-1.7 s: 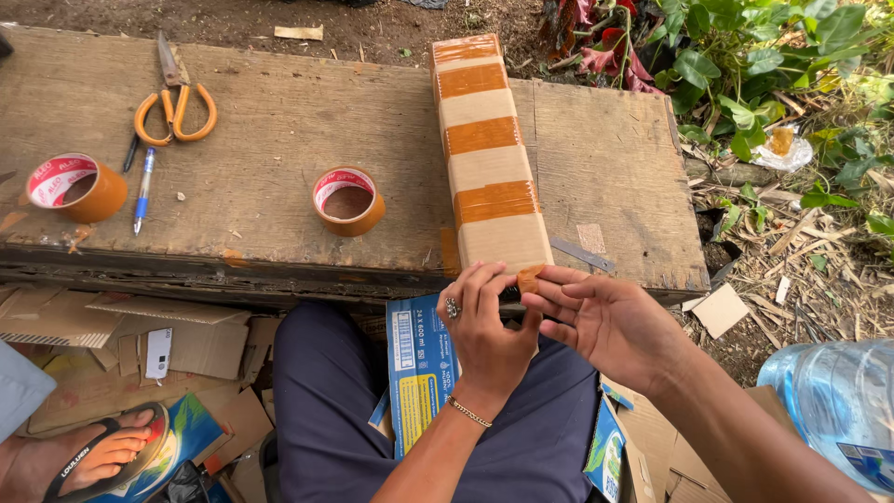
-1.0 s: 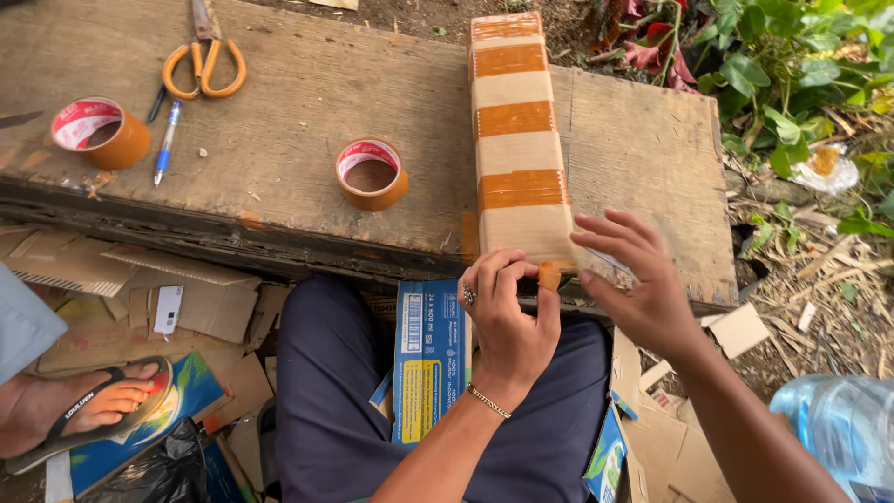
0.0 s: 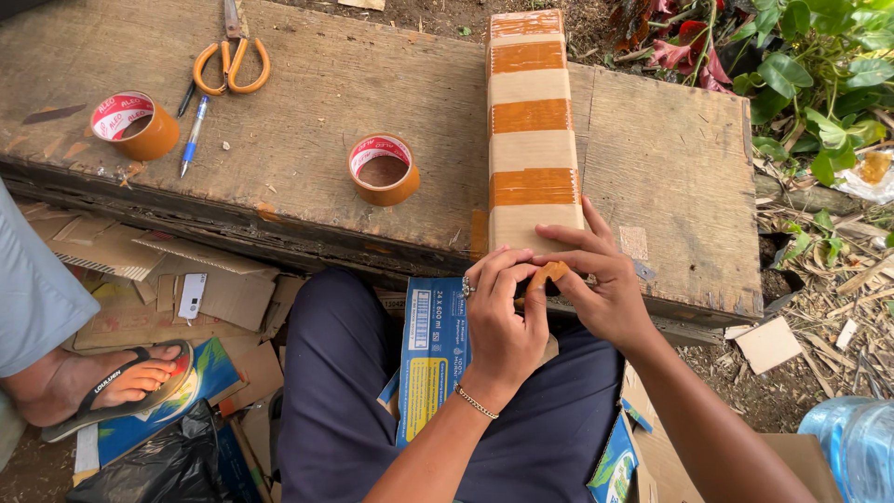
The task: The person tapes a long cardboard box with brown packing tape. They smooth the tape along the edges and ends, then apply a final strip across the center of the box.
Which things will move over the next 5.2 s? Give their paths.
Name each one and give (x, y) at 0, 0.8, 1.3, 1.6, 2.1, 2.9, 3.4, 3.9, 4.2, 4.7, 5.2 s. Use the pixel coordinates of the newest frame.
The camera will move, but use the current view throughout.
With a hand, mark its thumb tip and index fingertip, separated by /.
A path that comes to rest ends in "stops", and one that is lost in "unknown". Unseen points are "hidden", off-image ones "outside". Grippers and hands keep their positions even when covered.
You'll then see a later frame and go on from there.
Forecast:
long cardboard box with brown tape bands: (532, 140) (537, 130) (530, 121) (531, 122) (521, 134) (530, 131) (545, 137) (542, 138) (539, 137) (546, 136) (546, 141)
small crumpled piece of brown tape: (548, 272) (556, 260) (551, 250) (554, 253) (542, 260) (543, 257) (545, 255) (545, 269) (549, 259) (538, 254) (546, 260)
left hand: (541, 278)/(535, 269) (546, 262)/(543, 262) (536, 252)/(536, 244) (538, 255)/(529, 246) (525, 245)/(483, 195) (534, 238)/(490, 193) (538, 271)/(497, 196) (556, 241)/(505, 201) (542, 232)/(491, 201) (558, 257)/(493, 211) (539, 247)/(505, 203)
right hand: (563, 271)/(539, 259) (560, 270)/(559, 264) (558, 260)/(563, 259) (550, 259)/(561, 263) (541, 246)/(566, 210) (551, 223)/(581, 223) (560, 225)/(585, 226) (557, 225)/(583, 228) (569, 222)/(585, 228) (561, 220)/(567, 219) (601, 229)/(568, 222)

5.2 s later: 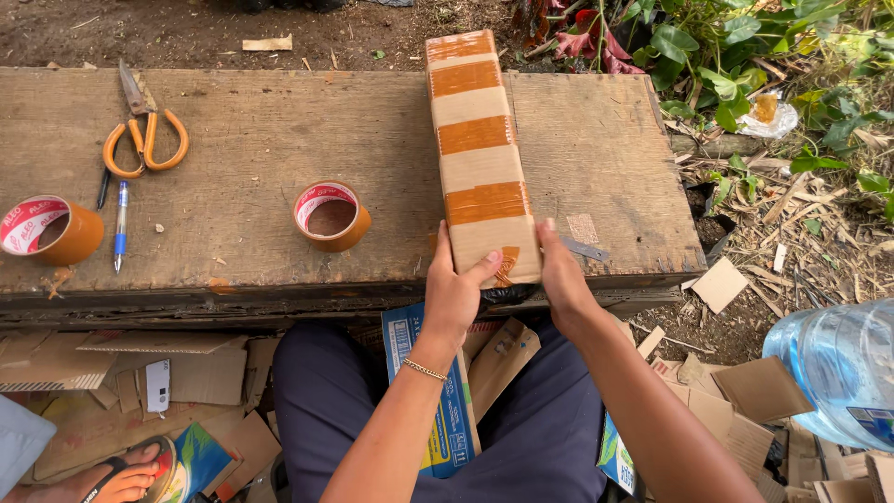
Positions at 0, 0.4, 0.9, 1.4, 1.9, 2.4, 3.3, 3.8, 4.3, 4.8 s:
long cardboard box with brown tape bands: (478, 154) (491, 159) (502, 141) (446, 138) (450, 159) (449, 162) (446, 164) (446, 160) (445, 158) (448, 203)
small crumpled piece of brown tape: (506, 264) (504, 260) (513, 270) (523, 281) hidden hidden (518, 280) stops
short strip of brown packing tape: hidden hidden hidden hidden (466, 297) (460, 287) (456, 288) (456, 288) (460, 285) (457, 279)
left hand: (495, 255)/(454, 220) (490, 254)/(488, 224) (418, 227)/(417, 205) (449, 234)/(475, 210) (428, 268)/(430, 218) (428, 309)/(413, 266) (426, 323)/(408, 265) (432, 185)/(383, 167) (450, 185)/(422, 166) (375, 219)/(394, 195)
right hand: (548, 224)/(517, 223) (565, 249)/(541, 242) (539, 215)/(552, 199) (495, 215)/(493, 199) (518, 263)/(505, 240) (501, 287)/(511, 255) (482, 310)/(493, 289) (509, 179)/(499, 183) (479, 180)/(468, 193) (532, 221)/(491, 202)

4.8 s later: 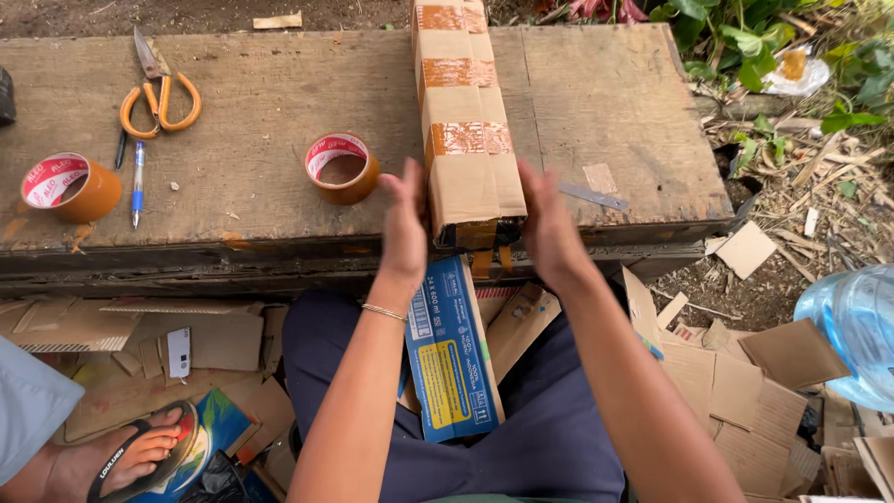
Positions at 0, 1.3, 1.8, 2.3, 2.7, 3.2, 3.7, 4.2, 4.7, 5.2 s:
left hand: (394, 172)/(411, 155) (464, 270)/(450, 254) (463, 266)/(452, 254) (464, 262)/(458, 258) (460, 264)/(460, 267) (462, 265)/(460, 268) (463, 267)/(460, 272) (455, 270)/(455, 270) (445, 275)/(442, 257) (444, 272)/(444, 260)
right hand: (552, 170)/(509, 158) (488, 269)/(491, 255) (492, 270)/(494, 257) (491, 271)/(493, 257) (473, 264)/(469, 265) (485, 270)/(484, 267) (486, 271)/(501, 249) (487, 272)/(490, 268) (492, 268)/(494, 265) (469, 268)/(452, 271)

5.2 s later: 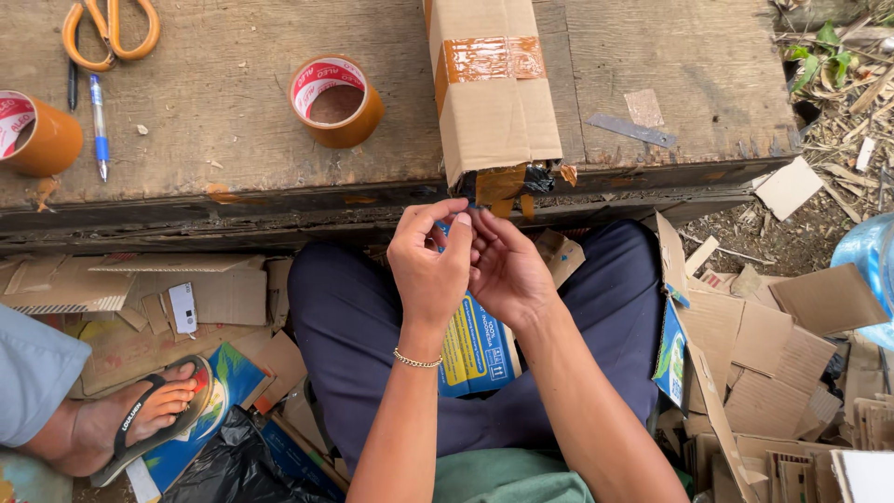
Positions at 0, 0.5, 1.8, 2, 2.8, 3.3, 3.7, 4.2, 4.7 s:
left hand: (464, 218)/(464, 202) (473, 211)/(470, 200) (469, 220)/(464, 214) (458, 218)/(459, 208) (487, 208)/(480, 208) (485, 200)/(479, 209) (477, 193)/(479, 201) (489, 223)/(474, 204) (489, 211)/(483, 205)
right hand: (490, 210)/(471, 215) (489, 212)/(478, 216) (490, 228)/(485, 224) (485, 225)/(480, 223) (495, 225)/(478, 230) (481, 218)/(500, 212) (488, 211)/(495, 207) (499, 209)/(502, 204) (500, 212)/(503, 207)

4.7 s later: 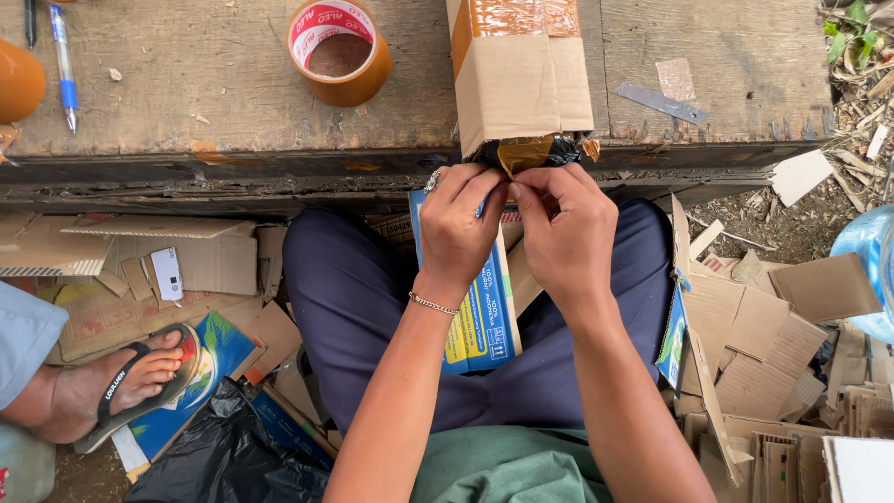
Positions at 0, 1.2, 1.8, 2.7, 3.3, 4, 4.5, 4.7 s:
left hand: (504, 182)/(499, 175) (499, 185)/(501, 179) (496, 188)/(495, 178) (492, 180)/(491, 178) (493, 177)/(493, 164) (491, 185)/(475, 176) (503, 171)/(470, 186) (503, 173)/(460, 187)

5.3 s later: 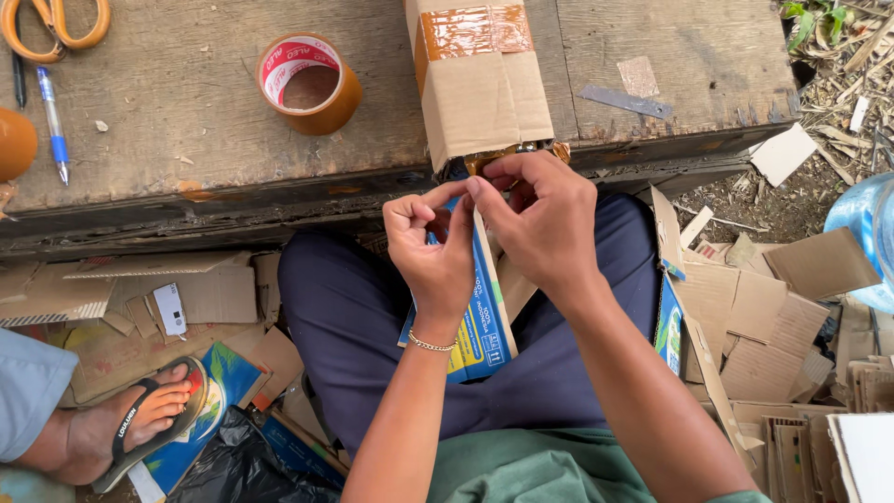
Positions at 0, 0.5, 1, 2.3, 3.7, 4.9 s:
long cardboard box with brown tape bands: (475, 60) (475, 60) (475, 60) (464, 85) (470, 88) (473, 86)
left hand: (471, 199)/(430, 212) (462, 256)/(430, 242) (421, 208)/(378, 178) (472, 175)/(423, 120) (480, 177)/(410, 118) (493, 177)/(418, 111)
right hand: (474, 181)/(490, 171) (451, 192)/(490, 192) (463, 174)/(487, 180) (476, 179)/(479, 178) (489, 183)/(495, 190) (498, 180)/(504, 185)

